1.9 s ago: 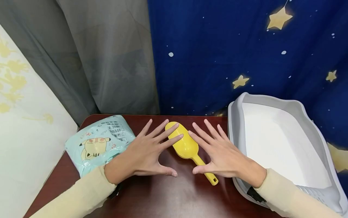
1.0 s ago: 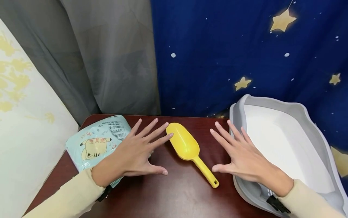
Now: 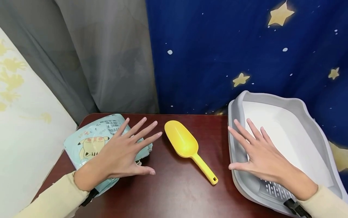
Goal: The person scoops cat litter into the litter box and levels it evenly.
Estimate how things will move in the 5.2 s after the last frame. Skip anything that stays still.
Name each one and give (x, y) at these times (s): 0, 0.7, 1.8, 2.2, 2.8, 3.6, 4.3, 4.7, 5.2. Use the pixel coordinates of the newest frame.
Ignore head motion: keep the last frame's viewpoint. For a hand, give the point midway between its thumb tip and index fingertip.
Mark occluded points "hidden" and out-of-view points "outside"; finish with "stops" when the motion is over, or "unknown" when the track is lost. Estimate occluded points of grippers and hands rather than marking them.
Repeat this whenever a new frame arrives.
white and black bag clip: (139, 163) (139, 163) (139, 163) (139, 163) (139, 163) (139, 163) (139, 163) (125, 166) (125, 166)
right hand: (226, 146) (211, 138) (152, 138) (135, 155) (132, 148) (131, 148) (126, 162) (127, 169) (129, 166)

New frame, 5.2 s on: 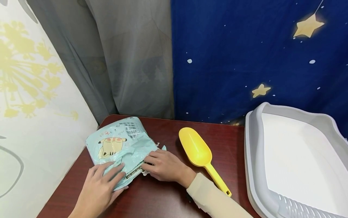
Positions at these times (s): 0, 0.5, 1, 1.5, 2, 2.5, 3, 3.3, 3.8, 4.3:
white and black bag clip: (141, 168) (142, 167) (142, 167) (142, 167) (143, 167) (145, 168) (146, 169) (147, 170) (148, 171) (150, 172)
right hand: (143, 168) (142, 166) (142, 165) (143, 165) (143, 164) (145, 164) (147, 165) (148, 166) (149, 167) (152, 168)

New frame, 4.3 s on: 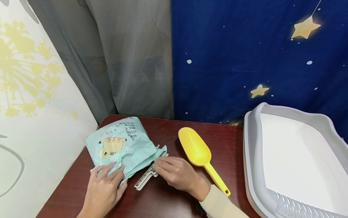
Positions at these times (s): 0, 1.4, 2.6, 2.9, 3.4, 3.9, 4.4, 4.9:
white and black bag clip: (151, 171) (177, 157) (181, 166) (181, 166) (180, 168) (182, 168) (182, 170) (180, 173)
right hand: (152, 167) (174, 156) (180, 172) (180, 172) (179, 172) (181, 170) (179, 173) (178, 178)

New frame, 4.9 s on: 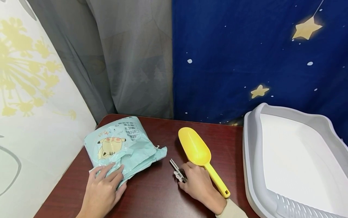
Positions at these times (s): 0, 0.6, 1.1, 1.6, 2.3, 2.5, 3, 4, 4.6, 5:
white and black bag clip: (179, 173) (179, 174) (179, 174) (179, 175) (179, 175) (179, 175) (178, 175) (182, 181) stops
right hand: (178, 178) (178, 178) (179, 179) (182, 182) (179, 183) (178, 179) (172, 169) (156, 153) (157, 153) (158, 155)

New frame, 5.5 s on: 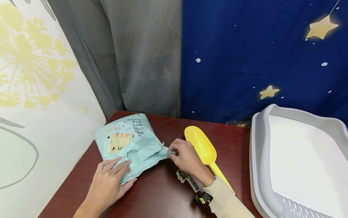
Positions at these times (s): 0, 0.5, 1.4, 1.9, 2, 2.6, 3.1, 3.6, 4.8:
left hand: (128, 175) (126, 171) (133, 175) (134, 182) (134, 181) (133, 176) (134, 177) (138, 169) (137, 167)
right hand: (166, 155) (167, 155) (167, 156) (164, 156) (164, 157) (163, 159) (161, 162) (164, 167) (164, 167)

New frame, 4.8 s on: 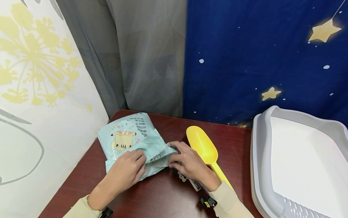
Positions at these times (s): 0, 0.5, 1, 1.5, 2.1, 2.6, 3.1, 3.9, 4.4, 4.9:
left hand: (140, 165) (139, 162) (142, 162) (144, 163) (142, 159) (142, 156) (141, 153) (142, 159) stops
right hand: (166, 166) (164, 163) (164, 156) (165, 154) (165, 150) (166, 149) (166, 149) (165, 150) (164, 154) (172, 154)

